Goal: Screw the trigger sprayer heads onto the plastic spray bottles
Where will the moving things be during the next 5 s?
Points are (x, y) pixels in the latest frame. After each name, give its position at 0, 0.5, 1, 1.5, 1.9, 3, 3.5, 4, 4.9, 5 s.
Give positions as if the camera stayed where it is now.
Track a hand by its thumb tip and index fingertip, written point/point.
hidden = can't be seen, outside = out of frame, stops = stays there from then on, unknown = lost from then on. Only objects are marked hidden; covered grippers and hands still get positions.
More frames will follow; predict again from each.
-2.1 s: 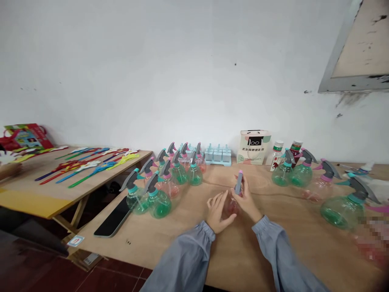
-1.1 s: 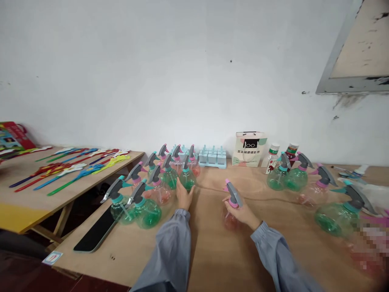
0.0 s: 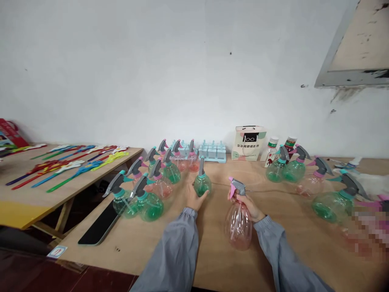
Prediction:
pink spray bottle: (239, 219) (236, 222) (237, 227) (238, 229) (237, 218) (281, 199) (297, 186) (296, 186) (293, 184) (293, 184)
green spray bottle: (202, 181) (204, 184) (205, 184) (207, 184) (208, 186) (208, 186) (209, 186) (209, 186) (232, 202) (232, 203)
left hand: (206, 191)/(196, 181) (207, 194)/(198, 181) (208, 195)/(199, 181) (210, 196)/(201, 180) (211, 196)/(202, 181) (212, 197)/(202, 181) (212, 197)/(202, 181) (212, 197)/(202, 182) (199, 160)/(197, 153) (199, 160)/(198, 154)
right hand: (236, 194)/(230, 195) (233, 196)/(229, 196) (234, 200)/(227, 198) (232, 203)/(225, 202) (234, 199)/(227, 198) (267, 205)/(287, 192) (282, 188)/(301, 183) (282, 188)/(304, 183) (229, 195)/(233, 178) (229, 196)/(230, 182)

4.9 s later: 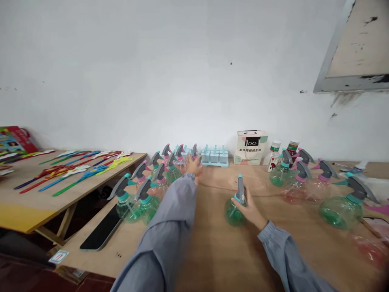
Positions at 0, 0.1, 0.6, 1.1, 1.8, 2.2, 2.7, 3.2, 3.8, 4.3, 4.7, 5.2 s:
green spray bottle: (235, 206) (236, 207) (246, 220) (242, 226) (242, 228) (242, 226) (241, 222) (308, 217) (317, 207) (322, 212) stops
pink spray bottle: (195, 162) (196, 162) (201, 186) (202, 193) (202, 192) (202, 192) (202, 192) (203, 193) (203, 192) (214, 197) (236, 210) (236, 213)
left hand: (201, 164)/(199, 157) (201, 164)/(200, 158) (208, 194)/(206, 184) (209, 201)/(209, 191) (209, 202)/(208, 191) (209, 202)/(208, 191) (209, 202)/(208, 191) (209, 202)/(209, 191) (209, 202)/(208, 191) (219, 210)/(222, 196) (222, 229)/(234, 218) (145, 206)/(131, 202)
right hand: (232, 199)/(236, 182) (233, 200)/(233, 185) (248, 197)/(235, 191) (243, 198)/(233, 195) (243, 199)/(235, 197) (244, 198)/(238, 198) (246, 195)/(241, 197) (313, 204)/(317, 203) (318, 194)/(336, 193) (269, 207)/(280, 199) (228, 195)/(232, 178) (229, 200)/(227, 190)

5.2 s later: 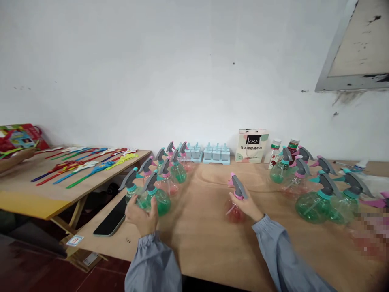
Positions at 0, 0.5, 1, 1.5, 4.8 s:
pink spray bottle: (236, 204) (240, 211) (239, 216) (236, 218) (345, 230)
green spray bottle: (157, 200) (202, 196) (213, 189) (213, 189) (236, 198)
left hand: (151, 197)/(139, 194) (208, 196)/(198, 191) (218, 192)/(208, 181) (218, 192)/(208, 181) (183, 180)/(169, 173)
right hand: (230, 193)/(228, 184) (239, 191)/(234, 184) (237, 195)/(233, 191) (235, 197)/(229, 191) (230, 184)/(234, 175)

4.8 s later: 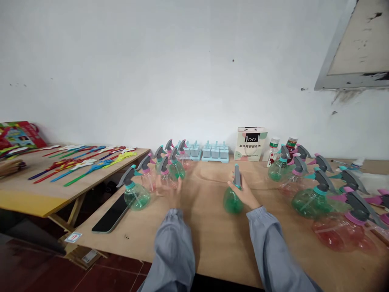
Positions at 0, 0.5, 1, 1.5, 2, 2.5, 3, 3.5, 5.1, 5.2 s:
green spray bottle: (234, 195) (240, 205) (236, 210) (234, 212) (232, 211) (232, 205) (251, 190) (253, 184) (260, 166) (260, 166)
pink spray bottle: (165, 181) (179, 179) (203, 183) (205, 184) (205, 184) (205, 184) (205, 184) (205, 184) (230, 195) (231, 195)
left hand: (181, 177)/(168, 171) (191, 182)/(176, 174) (210, 191)/(199, 178) (212, 192)/(203, 177) (212, 191)/(203, 177) (212, 192)/(203, 177) (212, 192)/(203, 178) (212, 192)/(204, 178) (193, 174)/(182, 168) (182, 166)/(168, 163)
right hand: (229, 182)/(232, 173) (241, 181)/(229, 178) (237, 183)/(227, 181) (237, 186)/(228, 185) (235, 186)/(227, 183) (235, 183)/(229, 180) (246, 177)/(250, 174) (246, 190)/(262, 181) (227, 187)/(234, 172) (228, 186)/(235, 172)

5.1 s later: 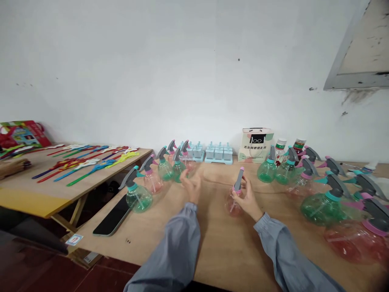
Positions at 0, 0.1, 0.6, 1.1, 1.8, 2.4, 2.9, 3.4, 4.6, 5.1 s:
pink spray bottle: (235, 199) (236, 199) (243, 205) (245, 220) (247, 221) (244, 220) (249, 207) (277, 189) (281, 182) (281, 182)
green spray bottle: (178, 169) (178, 167) (197, 180) (207, 187) (207, 186) (208, 186) (208, 187) (207, 187) (215, 192) (237, 208)
left hand: (197, 176)/(185, 169) (185, 167)/(171, 164) (204, 184)/(192, 176) (213, 193)/(202, 181) (213, 194)/(203, 181) (214, 193)/(204, 181) (214, 193)/(204, 181) (214, 193)/(204, 181) (219, 198)/(210, 184) (206, 175)/(200, 165)
right hand: (233, 191)/(240, 175) (234, 190)/(241, 175) (242, 190)/(239, 186) (247, 190)/(237, 190) (248, 190)/(237, 190) (248, 189)/(240, 190) (255, 185)/(251, 186) (271, 184)/(277, 180) (257, 192)/(263, 185) (233, 193)/(240, 178)

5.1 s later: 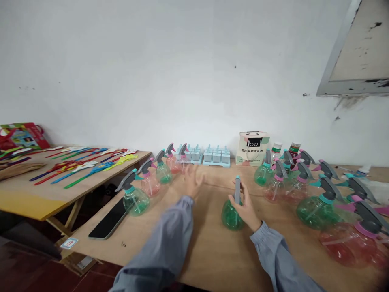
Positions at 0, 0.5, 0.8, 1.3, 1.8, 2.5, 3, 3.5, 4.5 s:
green spray bottle: (233, 211) (235, 210) (239, 212) (242, 221) (241, 226) (239, 225) (240, 223) (248, 214) (290, 207)
pink spray bottle: (184, 160) (184, 160) (191, 173) (204, 191) stops
left hand: (203, 177)/(197, 168) (192, 163)/(189, 160) (197, 179)/(196, 172) (211, 200)/(210, 191) stops
right hand: (229, 195)/(236, 180) (233, 197)/(233, 183) (247, 186)/(237, 186) (246, 187)/(228, 189) (245, 191)/(233, 194) (245, 194)/(233, 193) (246, 194)/(236, 193) (255, 190)/(254, 187) (297, 198)/(317, 190)

